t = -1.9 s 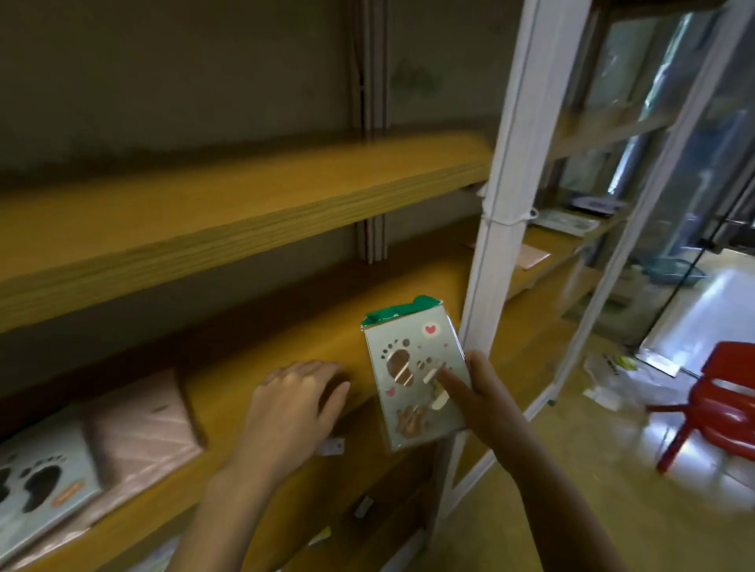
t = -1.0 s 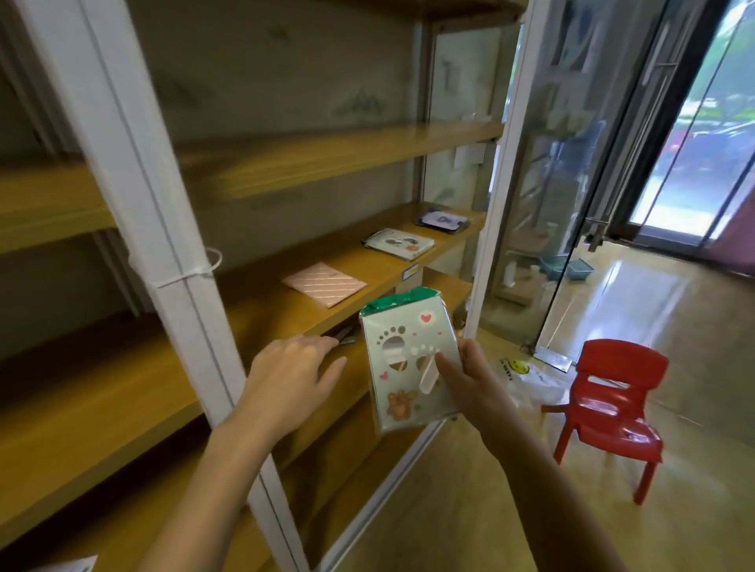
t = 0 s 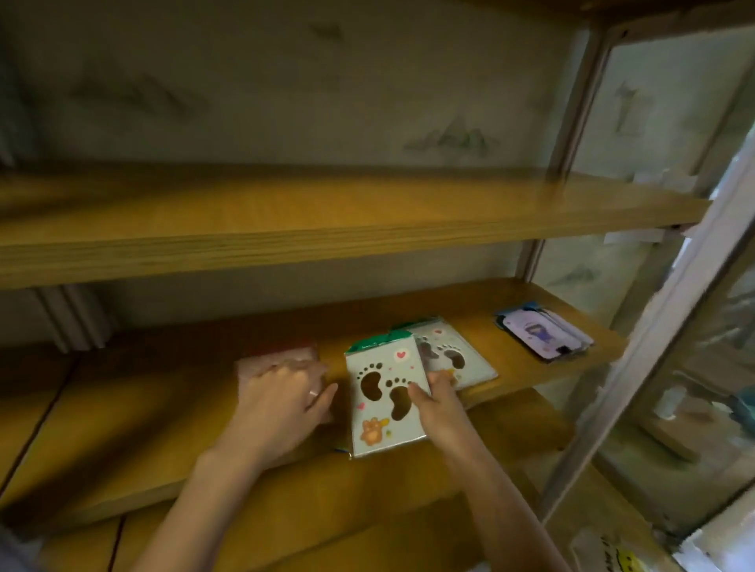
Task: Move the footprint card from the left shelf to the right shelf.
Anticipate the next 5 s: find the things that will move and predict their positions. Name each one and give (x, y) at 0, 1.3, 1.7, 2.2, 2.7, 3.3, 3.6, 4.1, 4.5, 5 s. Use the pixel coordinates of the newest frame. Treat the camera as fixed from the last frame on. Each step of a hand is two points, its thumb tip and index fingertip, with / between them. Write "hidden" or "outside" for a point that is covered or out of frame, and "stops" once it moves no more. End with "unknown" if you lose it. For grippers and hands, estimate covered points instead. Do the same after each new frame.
footprint card with brown bear: (388, 394) (354, 381) stops
left hand: (344, 380)/(338, 366) outside outside unknown
right hand: (411, 381)/(414, 370) (158, 485)/(123, 467) outside unknown

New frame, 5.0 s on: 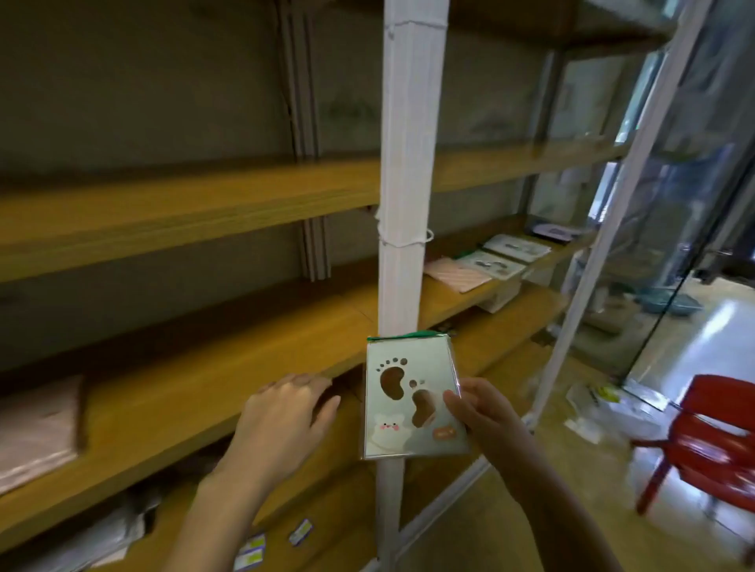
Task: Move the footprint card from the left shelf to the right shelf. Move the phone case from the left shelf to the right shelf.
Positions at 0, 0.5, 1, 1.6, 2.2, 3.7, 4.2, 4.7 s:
footprint card with white cat: (412, 395) (546, 344) (541, 275) (513, 249) (488, 260) stops
left hand: (347, 385)/(343, 361) (506, 329)/(494, 314) (522, 261)/(514, 256) (508, 232)/(496, 232) (502, 240)/(485, 239) (312, 491)/(271, 502) (32, 540)/outside outside
right hand: (443, 396)/(439, 394) (580, 345)/(571, 341) (566, 267)/(559, 268) (530, 235)/(529, 232) (511, 234)/(502, 228) (304, 438)/(278, 436) (73, 438)/(73, 431) outside

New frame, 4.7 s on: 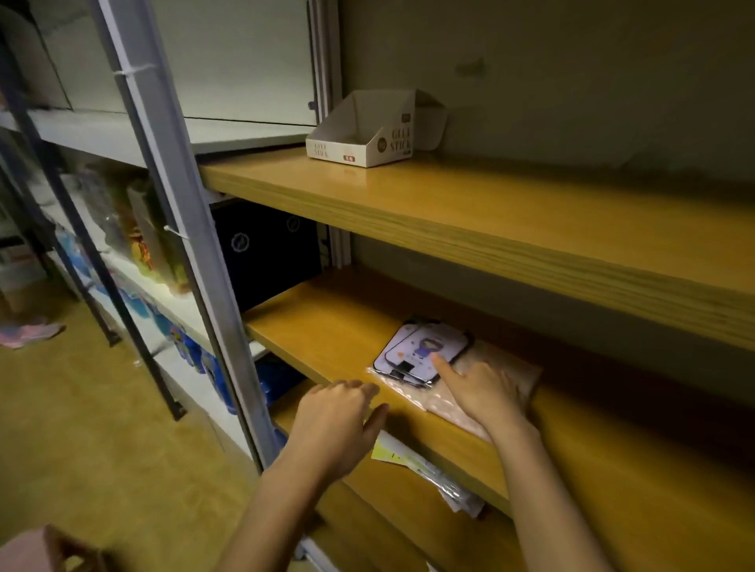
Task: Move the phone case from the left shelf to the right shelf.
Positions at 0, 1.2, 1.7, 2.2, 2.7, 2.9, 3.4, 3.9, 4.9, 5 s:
purple cartoon phone case: (427, 350) (424, 349) (552, 433) outside hidden hidden hidden hidden hidden hidden
left hand: (398, 393)/(392, 370) (377, 318)/(383, 311) (481, 376)/(491, 365) outside unknown
right hand: (433, 346)/(462, 380) (392, 350)/(454, 346) (567, 439)/(557, 451) unknown

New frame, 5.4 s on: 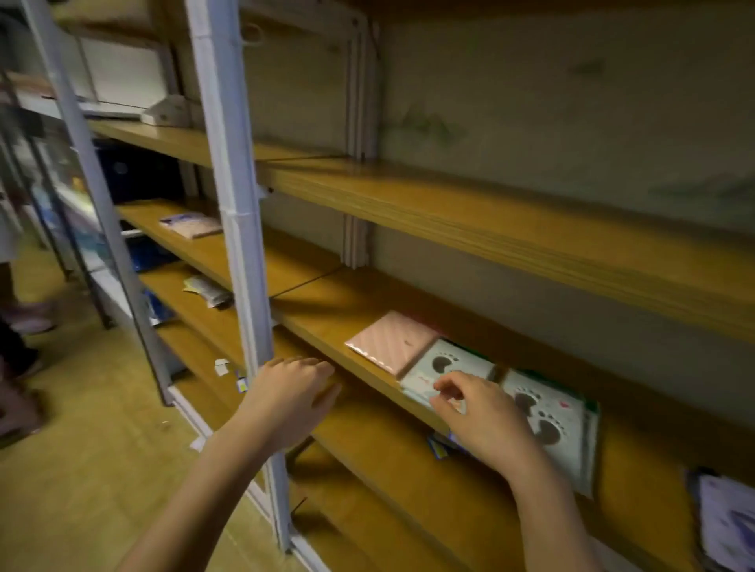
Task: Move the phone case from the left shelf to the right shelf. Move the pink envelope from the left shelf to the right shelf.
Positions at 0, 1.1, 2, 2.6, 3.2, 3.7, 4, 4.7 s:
pink quilted envelope: (201, 226) (201, 226) (201, 226) (207, 230) (213, 236) (190, 276) (188, 330) (305, 408)
left hand: (349, 374)/(345, 361) (98, 268)/(108, 263) (142, 212)/(151, 211) (149, 205)/(162, 208) (166, 206)/(181, 211) (159, 238)/(183, 241) (150, 276)/(174, 281) (267, 328)/(294, 330)
right hand: (427, 387)/(427, 375) (134, 266)/(147, 257) (181, 217)/(212, 226) (182, 219)/(216, 226) (194, 220)/(202, 225) (157, 254)/(160, 255) (135, 300)/(153, 308) (251, 368)/(277, 377)

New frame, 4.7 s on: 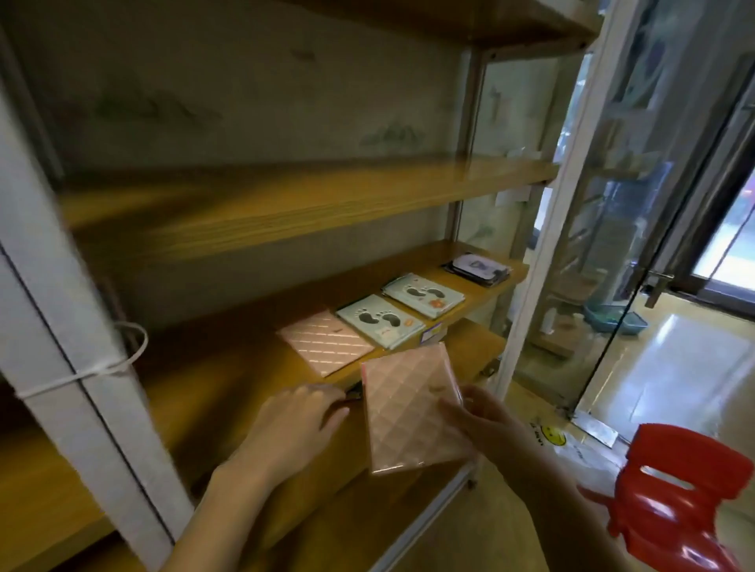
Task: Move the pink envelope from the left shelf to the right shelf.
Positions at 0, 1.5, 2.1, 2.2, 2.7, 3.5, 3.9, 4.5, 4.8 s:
pink quilted envelope: (415, 408) (315, 335) stops
left hand: (357, 398)/(358, 378) (302, 367)/(273, 367) outside outside unknown
right hand: (439, 398)/(435, 388) (325, 343)/(308, 340) (189, 555)/(156, 554) outside outside unknown

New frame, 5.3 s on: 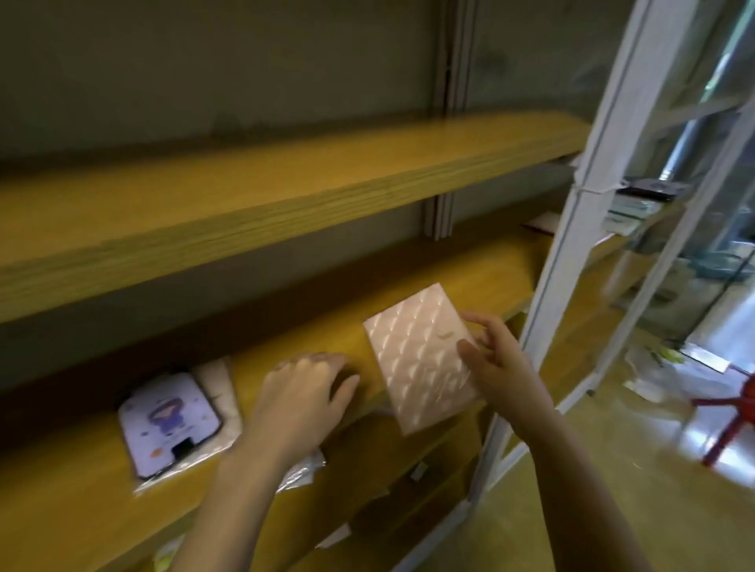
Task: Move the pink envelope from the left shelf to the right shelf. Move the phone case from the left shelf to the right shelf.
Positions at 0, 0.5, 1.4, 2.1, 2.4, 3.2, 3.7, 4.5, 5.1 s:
pink quilted envelope: (423, 357) (673, 336) (673, 247) (565, 233) (588, 229) (633, 218) hidden hidden hidden
left hand: (365, 366)/(361, 354) (636, 322)/(612, 303) (648, 235)/(631, 232) (601, 221)/(579, 224) (613, 224)/(591, 225) (639, 297)/(614, 310) (618, 424)/(578, 433) (305, 501)/(267, 518) (134, 484)/(104, 479)
right hand: (455, 336)/(455, 310) (735, 314)/(728, 290) (705, 232)/(695, 219) (575, 219)/(559, 211) (588, 222)/(566, 215) (641, 274)/(617, 277) (561, 367)/(529, 368) (284, 403)/(276, 394) (127, 462)/(186, 361)

